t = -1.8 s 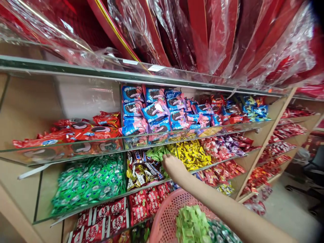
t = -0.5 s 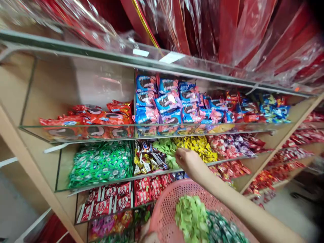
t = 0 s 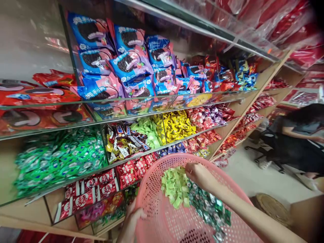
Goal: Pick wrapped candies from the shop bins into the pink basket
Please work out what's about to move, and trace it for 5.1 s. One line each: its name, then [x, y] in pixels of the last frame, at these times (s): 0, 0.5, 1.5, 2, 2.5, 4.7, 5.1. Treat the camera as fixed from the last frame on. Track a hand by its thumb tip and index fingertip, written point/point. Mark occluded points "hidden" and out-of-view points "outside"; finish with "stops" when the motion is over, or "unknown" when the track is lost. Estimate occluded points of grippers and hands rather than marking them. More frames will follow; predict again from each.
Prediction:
pink perforated plastic basket: hidden [192, 210] hidden hidden [192, 208] hidden [187, 194]
right hand: [189, 170]/[188, 175] [183, 173]/[182, 173] [152, 143]/[151, 148] [150, 130]/[148, 132] [179, 160]/[179, 165] [149, 131]/[147, 131] [150, 134]/[149, 134]

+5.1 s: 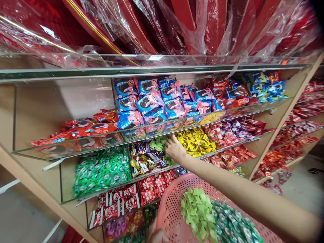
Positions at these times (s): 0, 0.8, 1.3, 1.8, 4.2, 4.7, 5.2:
pink perforated plastic basket: [213, 221] [217, 220] [219, 228] outside hidden outside [218, 233]
light green wrapped candy: hidden hidden [168, 148] [189, 166] hidden hidden hidden
right hand: [167, 150]/[167, 150] [168, 147]/[161, 145] [169, 152]/[164, 147] [190, 169]/[184, 162] [182, 154]/[180, 158] [201, 187]/[198, 188] [185, 171]/[182, 174]

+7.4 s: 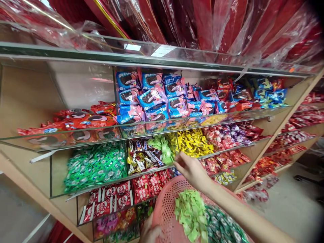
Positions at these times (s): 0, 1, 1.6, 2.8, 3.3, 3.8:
pink perforated plastic basket: [200, 221] hidden [212, 230] [207, 223] [211, 232] [215, 242]
right hand: [175, 163]/[176, 165] [178, 161]/[183, 161] [191, 193]/[198, 193] [165, 154]/[164, 152] [178, 155]/[174, 154] [192, 187]/[194, 188]

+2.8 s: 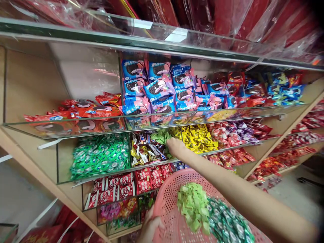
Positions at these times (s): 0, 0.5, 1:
pink perforated plastic basket: [208, 216] [211, 224] [215, 234]
right hand: [169, 148]/[168, 146] [182, 149]/[178, 148] [194, 181]/[196, 182]

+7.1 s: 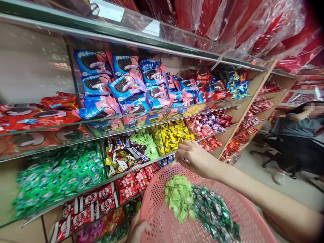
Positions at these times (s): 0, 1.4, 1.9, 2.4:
pink perforated plastic basket: [200, 215] [189, 205] [200, 221] [200, 222]
left hand: [150, 220]/[150, 200] [149, 214]/[150, 201] [148, 226]/[150, 202] [149, 226]/[152, 204]
right hand: [177, 157]/[180, 161] [152, 149]/[149, 147] [158, 151]/[155, 147] [193, 190]/[191, 190]

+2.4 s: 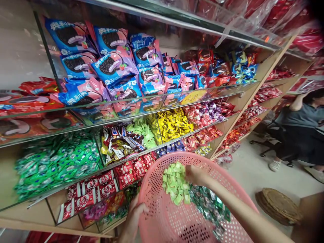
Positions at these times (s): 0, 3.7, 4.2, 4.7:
pink perforated plastic basket: [194, 206] hidden [191, 191] [196, 199]
right hand: [189, 177]/[187, 177] [157, 150]/[152, 151] unknown

